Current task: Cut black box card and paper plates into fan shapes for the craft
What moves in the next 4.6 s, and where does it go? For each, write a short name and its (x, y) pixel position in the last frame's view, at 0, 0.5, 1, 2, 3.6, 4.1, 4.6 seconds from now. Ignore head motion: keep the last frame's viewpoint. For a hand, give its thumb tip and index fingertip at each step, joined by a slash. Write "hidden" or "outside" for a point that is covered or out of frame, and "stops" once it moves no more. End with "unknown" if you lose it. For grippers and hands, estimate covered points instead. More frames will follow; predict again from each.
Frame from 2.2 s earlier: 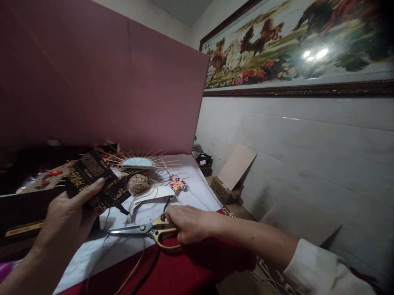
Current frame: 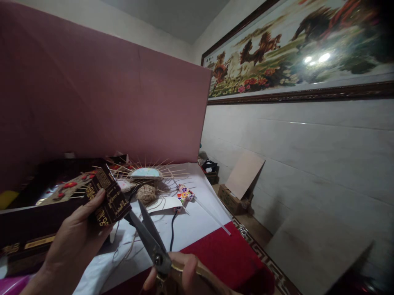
gold-handled scissors: hidden (160, 262) (164, 251) (149, 233) (150, 228) (154, 226) (158, 227)
black card piece with gold print: (107, 197) (101, 194) (116, 199) hidden (121, 199) (120, 199) (121, 203)
left hand: (106, 197)/(110, 186) (101, 195)/(104, 184) (120, 197)/(122, 191) unknown

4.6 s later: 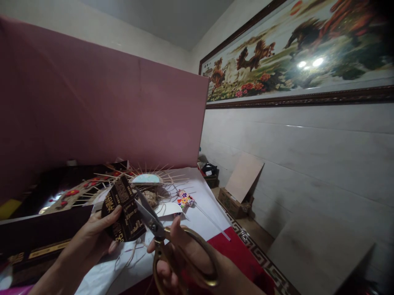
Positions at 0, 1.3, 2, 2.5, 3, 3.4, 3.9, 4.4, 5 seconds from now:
gold-handled scissors: (160, 235) (155, 233) (157, 226) (157, 231) (160, 245) (163, 245) (164, 248) (164, 244) (162, 238)
black card piece with gold print: (124, 211) (125, 209) (126, 210) (126, 211) (127, 226) (135, 229) (136, 231) (136, 229) (136, 234)
left hand: (128, 211)/(127, 213) (131, 212)/(129, 209) (130, 211)/(131, 211) (133, 214)/(132, 212) (126, 202)/(129, 200) (131, 206)/(135, 203) (132, 207)/(133, 205) (132, 207)/(136, 206) (135, 207)/(138, 206)
right hand: (179, 218)/(147, 256) (170, 228)/(144, 246) (178, 202)/(144, 244) (170, 220)/(149, 249) (171, 238)/(152, 260) (177, 236)/(163, 275) (170, 244)/(162, 268) (179, 233)/(160, 233) (167, 229)/(158, 242)

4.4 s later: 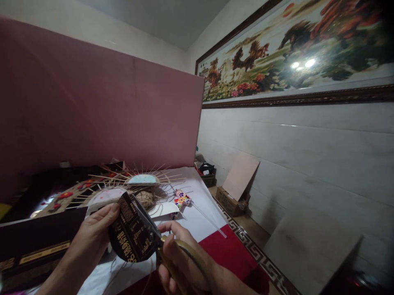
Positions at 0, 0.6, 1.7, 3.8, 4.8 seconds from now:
gold-handled scissors: (160, 243) (158, 238) (170, 222) (162, 249) (177, 232)
black card piece with gold print: (132, 230) (132, 234) (126, 251) (114, 244) (142, 239)
left hand: (127, 207)/(131, 207) (130, 208)/(133, 207) (131, 213)/(129, 221) (126, 210)/(125, 208) (141, 218)/(138, 209)
right hand: (174, 233)/(156, 233) (163, 229)/(154, 242) (157, 247)/(168, 227) (170, 248)/(168, 242) (150, 234)/(154, 242)

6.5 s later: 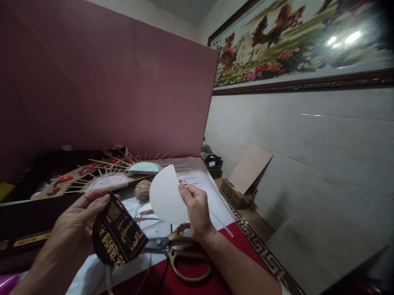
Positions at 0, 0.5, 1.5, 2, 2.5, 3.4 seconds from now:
gold-handled scissors: (166, 245) (166, 245) (165, 243) (169, 244) (192, 241) (172, 238)
black card piece with gold print: (118, 234) (123, 234) (116, 258) stops
white fan-shaped card piece: (167, 196) (161, 201) hidden hidden (109, 203) hidden
left hand: (118, 197)/(110, 192) (125, 197)/(119, 194) unknown
right hand: (178, 184)/(179, 200) (174, 186)/(175, 202) (198, 255)/(188, 250) (208, 260)/(186, 234) (194, 275)/(196, 246) (165, 278)/(176, 242)

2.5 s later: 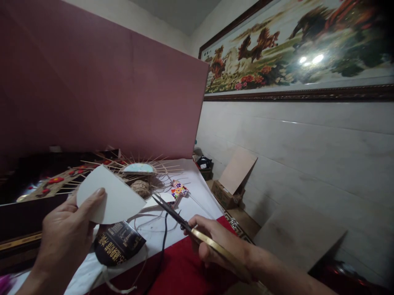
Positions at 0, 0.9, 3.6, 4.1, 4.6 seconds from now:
gold-handled scissors: (187, 227) (169, 226) (162, 233) (161, 236) (160, 237)
white fan-shaped card piece: (111, 197) hidden (120, 208) stops
right hand: (188, 254)/(189, 234) (163, 258)/(171, 233) (162, 267)/(163, 242) (157, 262)/(158, 243) (160, 257)/(158, 245)

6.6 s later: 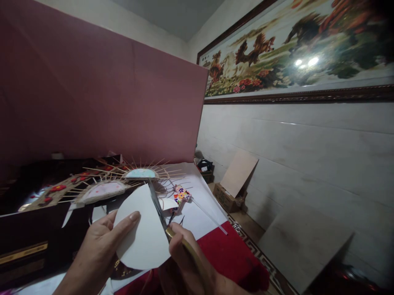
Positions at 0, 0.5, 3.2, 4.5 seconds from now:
gold-handled scissors: (167, 229) (167, 227) (171, 175) (171, 175)
black card piece with gold print: (125, 270) (125, 270) (125, 270) (149, 186)
white fan-shaped card piece: (142, 230) (145, 238) (97, 201) (107, 207)
left hand: (145, 215)/(140, 226) (146, 217)/(141, 231) (97, 192)/(93, 193) (105, 198)/(102, 200)

